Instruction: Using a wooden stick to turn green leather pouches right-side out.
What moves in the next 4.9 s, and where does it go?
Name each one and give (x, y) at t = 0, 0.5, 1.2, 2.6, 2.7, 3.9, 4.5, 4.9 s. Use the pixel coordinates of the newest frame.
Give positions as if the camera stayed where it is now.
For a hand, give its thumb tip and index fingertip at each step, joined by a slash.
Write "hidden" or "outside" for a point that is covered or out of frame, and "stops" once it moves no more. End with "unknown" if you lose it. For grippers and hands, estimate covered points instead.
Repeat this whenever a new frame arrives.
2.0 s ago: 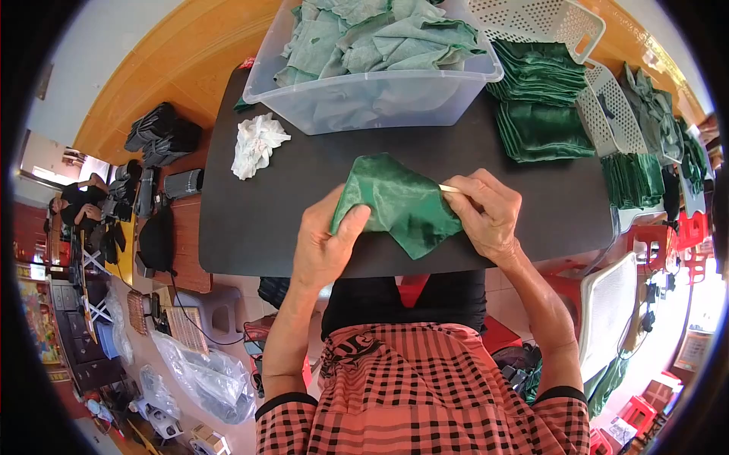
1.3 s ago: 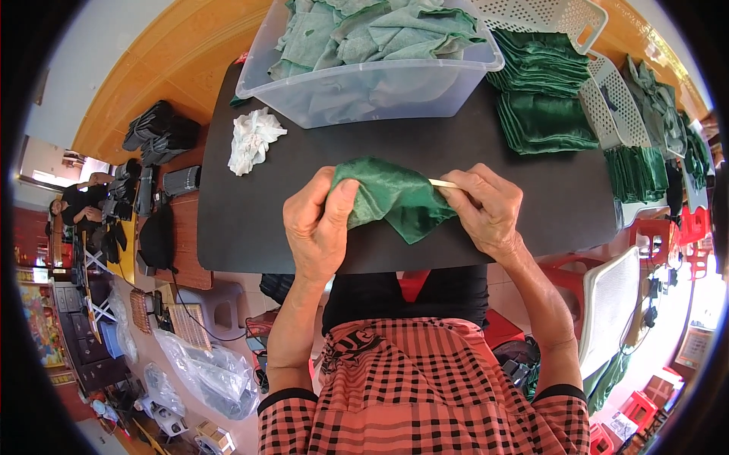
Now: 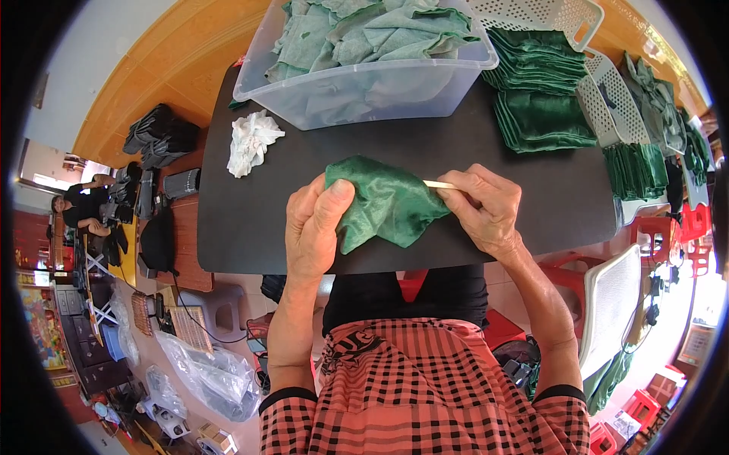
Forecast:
dark green glossy pouch: (383, 200) (394, 201) (387, 199) (400, 189) (400, 188) (403, 192) (396, 157) (393, 201)
thin wooden stick: (432, 183) (439, 186) (437, 185) (442, 180) (440, 181) (446, 187) (458, 161) (467, 203)
left hand: (341, 179)/(367, 181) (379, 198)/(382, 208) (358, 188)/(379, 192) (396, 187)/(403, 190) (393, 187)/(396, 185) (400, 193)/(394, 196) (342, 161)/(351, 136) (341, 169)/(352, 153)
right hand: (441, 188)/(445, 177) (443, 191)/(442, 182) (445, 189)/(446, 179) (445, 187)/(444, 175) (444, 187)/(443, 176) (435, 195)/(447, 189) (457, 165)/(462, 155) (454, 215)/(465, 201)

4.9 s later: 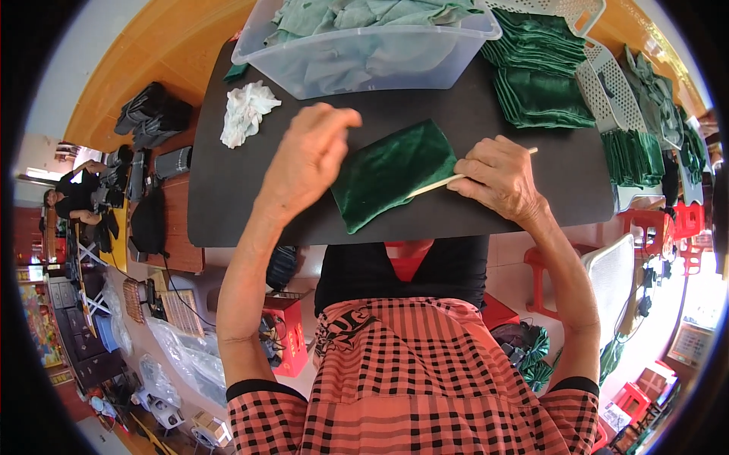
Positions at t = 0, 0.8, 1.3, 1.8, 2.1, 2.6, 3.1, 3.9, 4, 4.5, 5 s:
dark green glossy pouch: (391, 173) (386, 170) (385, 178) (379, 180) (378, 179) (541, 99) (539, 97) (549, 98) stops
thin wooden stick: (467, 174) (460, 127) (402, 105) stops
pale green inside-out pouch: hidden hidden hidden hidden hidden hidden hidden (401, 4) (406, 6) (343, 42) (376, 188)
left hand: (338, 138)/(350, 123) (386, 230)/(395, 204) (362, 197)/(365, 168) (317, 176)/(297, 150) (318, 189)/(307, 180) (500, 91)/(501, 65) (548, 94)/(548, 73) (528, 188)/(544, 157) (505, 207)/(521, 179) (290, 101)/(366, 82) (315, 165)/(334, 162)
right hand: (453, 187)/(465, 173) (481, 141)/(479, 129) (398, 153)/(393, 126) (479, 154)/(483, 148) (414, 165)/(430, 152) (575, 90)/(572, 81) (560, 95)/(559, 87) outside outside (385, 82)/(375, 68) (405, 215)/(403, 195)

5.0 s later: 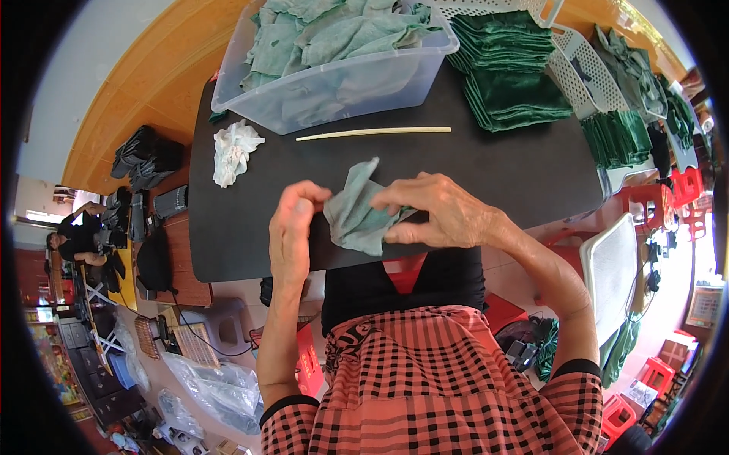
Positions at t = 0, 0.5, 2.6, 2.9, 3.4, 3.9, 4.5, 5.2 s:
pale green inside-out pouch: (362, 210) (370, 190) (371, 179) (374, 170) (377, 172) (373, 172) (372, 180) (370, 184)
left hand: (301, 197)/(320, 191) (311, 193)/(311, 177) (351, 168)/(358, 181) (361, 203)/(354, 206) (382, 197)/(373, 202) (364, 191)/(366, 198) (362, 187)/(365, 195) (360, 181)/(364, 192)
right hand: (391, 234)/(388, 215) (362, 176)/(358, 178) (376, 167)/(369, 173) (385, 158)/(379, 167) (382, 159)/(375, 162) (376, 175)/(368, 149) (378, 181)/(372, 163) (381, 186)/(369, 165)

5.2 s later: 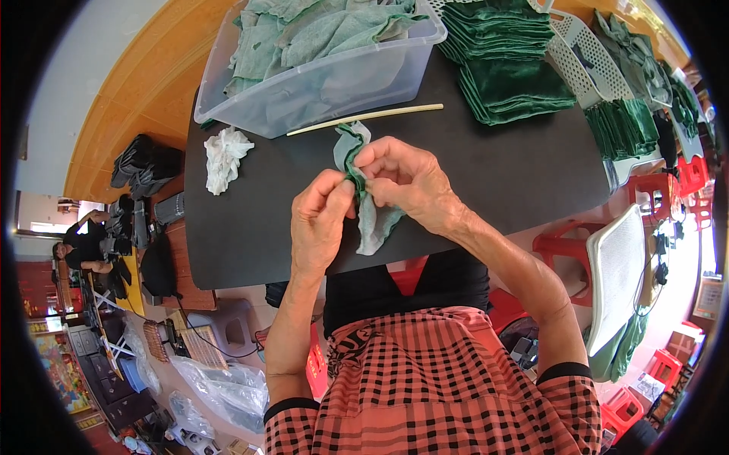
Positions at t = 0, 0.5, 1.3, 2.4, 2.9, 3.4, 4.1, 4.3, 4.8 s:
pale green inside-out pouch: (362, 185) (360, 188) (366, 194) (390, 198) (401, 191) (376, 161) (367, 180) (390, 206) (381, 183)
left hand: (350, 184)/(355, 194) (358, 193)/(357, 193) (382, 213)/(389, 200) (389, 195)/(388, 173) (372, 180)/(370, 169) (377, 184)/(372, 164) (360, 185)/(363, 172) (367, 190)/(370, 178) (369, 192)/(374, 168)
right hand: (372, 188)/(358, 167) (366, 185)/(359, 165) (372, 166)/(366, 157) (384, 161)/(397, 146) (386, 146)/(389, 122) (383, 153)/(384, 140) (377, 197)/(374, 191) (407, 214)/(391, 201) (383, 197)/(380, 169)

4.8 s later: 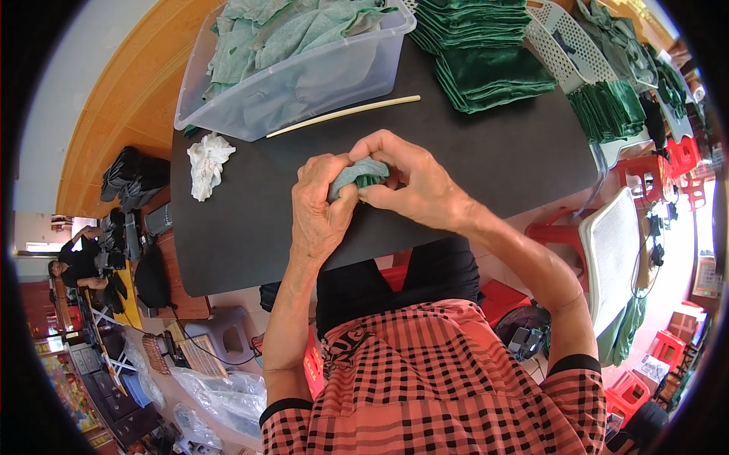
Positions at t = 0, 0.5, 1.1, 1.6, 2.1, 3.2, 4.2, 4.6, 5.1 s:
pale green inside-out pouch: (360, 177) (360, 168) (363, 183) (377, 208) (362, 192) (366, 177) (365, 162) (355, 148) (359, 150)
left hand: (350, 188)/(353, 164) (353, 185)/(353, 164) (347, 188)/(351, 164) (356, 208)/(377, 188) (354, 187)/(367, 181) (341, 186)/(341, 164) (348, 187)/(350, 180) (358, 185)/(358, 174) (366, 177)/(378, 175)
right hand: (363, 192)/(358, 164) (372, 185)/(365, 165) (370, 183)/(357, 169) (384, 177)/(360, 178) (382, 174)/(376, 149) (386, 168)/(382, 155) (380, 169)/(375, 154) (373, 174)/(367, 158) (376, 166)/(384, 158)

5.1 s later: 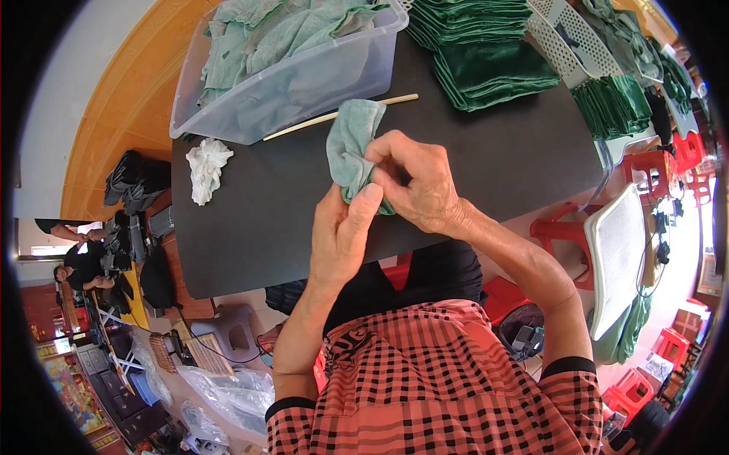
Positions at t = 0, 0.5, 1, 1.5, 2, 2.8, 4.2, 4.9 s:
pale green inside-out pouch: (355, 154) (367, 158) (375, 183) (363, 191) (344, 171) (386, 171) (374, 154) (368, 155)
left hand: (362, 182)/(376, 178) (380, 191)/(391, 195) (390, 235)/(386, 247) (405, 222)/(403, 233) (345, 174)/(356, 153) (382, 163)/(396, 159) (387, 187)/(382, 158) (350, 172)/(357, 171)
right hand: (374, 169)/(380, 161) (380, 164)/(391, 156) (380, 162)/(376, 143) (358, 170)/(353, 153) (373, 165)/(360, 132) (395, 149)/(404, 139) (387, 147)/(385, 122) (377, 168)/(365, 146)

